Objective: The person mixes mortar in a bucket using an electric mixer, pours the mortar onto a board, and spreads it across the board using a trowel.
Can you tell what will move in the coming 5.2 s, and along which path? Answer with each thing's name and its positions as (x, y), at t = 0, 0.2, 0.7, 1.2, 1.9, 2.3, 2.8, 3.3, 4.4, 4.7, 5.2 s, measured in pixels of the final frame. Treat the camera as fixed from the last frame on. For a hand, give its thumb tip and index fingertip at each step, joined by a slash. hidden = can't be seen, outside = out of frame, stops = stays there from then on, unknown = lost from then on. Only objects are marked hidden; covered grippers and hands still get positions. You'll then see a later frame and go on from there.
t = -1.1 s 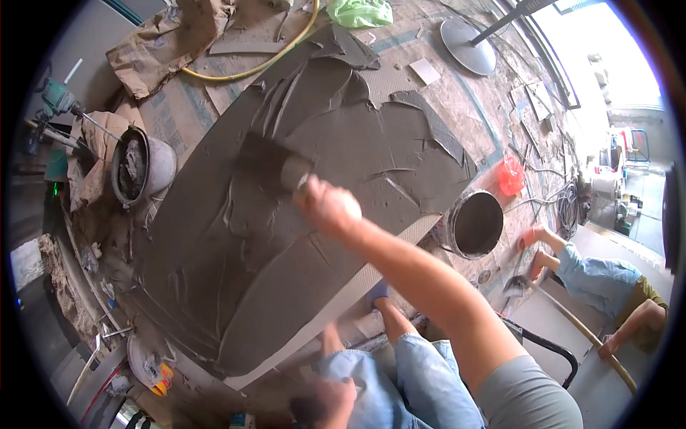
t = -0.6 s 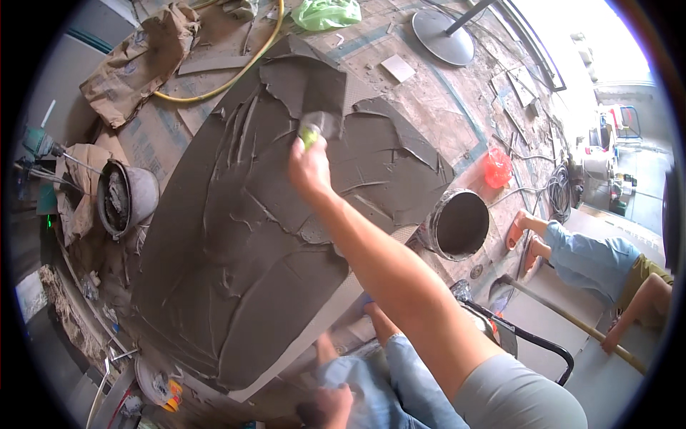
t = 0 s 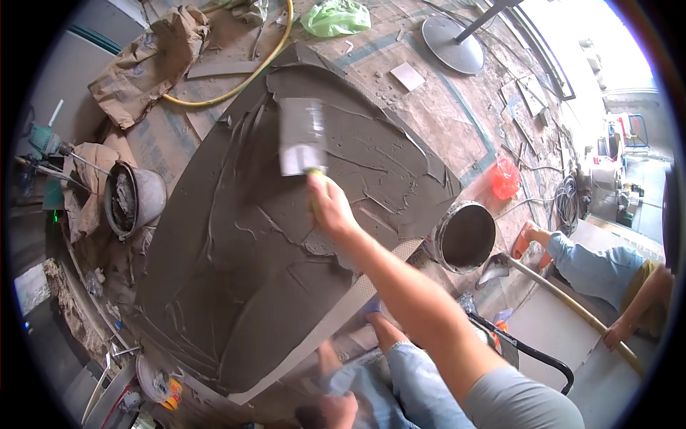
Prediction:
flat trowel with green handle: (303, 148) (349, 101) (489, 156) (353, 113) (286, 325) (246, 296) (254, 337) (264, 362) (295, 391) (257, 378) (282, 367)
left hand: (333, 397)/(315, 397) (377, 387)/(356, 391) (379, 391)/(361, 396) (386, 393)/(367, 400) (374, 393)/(361, 400) (371, 400)/(362, 401) (370, 392)/(363, 396) (369, 392)/(361, 395) (372, 393)/(366, 397) (371, 395)/(365, 397) (386, 382)/(381, 384)
right hand: (312, 175)/(309, 192) (350, 128)/(364, 137) (482, 179)/(486, 185) (380, 112)/(398, 130) (309, 332)/(316, 317) (267, 302)/(268, 292) (269, 342)/(271, 327) (273, 366)/(276, 352) (309, 396)/(310, 386) (273, 389)/(277, 379) (301, 390)/(304, 381)

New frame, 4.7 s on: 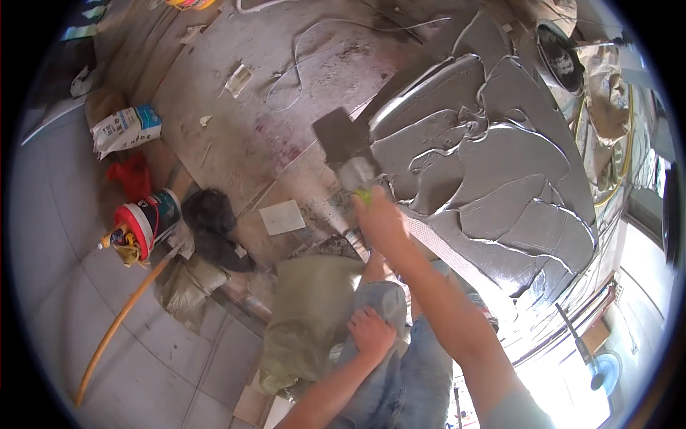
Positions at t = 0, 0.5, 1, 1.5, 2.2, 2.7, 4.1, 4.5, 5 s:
flat trowel with green handle: (349, 157) (379, 194) (467, 275) (488, 316) (492, 311) (505, 341) (511, 307) (437, 290) (425, 260)
left hand: (388, 323)/(369, 314) (368, 311)/(357, 305) (375, 314)/(359, 300) (374, 315)/(358, 298) (370, 313)/(357, 296) (369, 313)/(355, 297) (354, 322)/(337, 310) (353, 325)/(336, 314) (351, 325)/(334, 316)
right hand: (354, 199)/(372, 200) (355, 239)/(371, 236) (442, 298)/(444, 302) (469, 329)/(466, 330) (476, 329)/(472, 333) (496, 348)/(488, 348) (500, 327)/(494, 327) (434, 324)/(437, 314) (410, 296)/(415, 297)

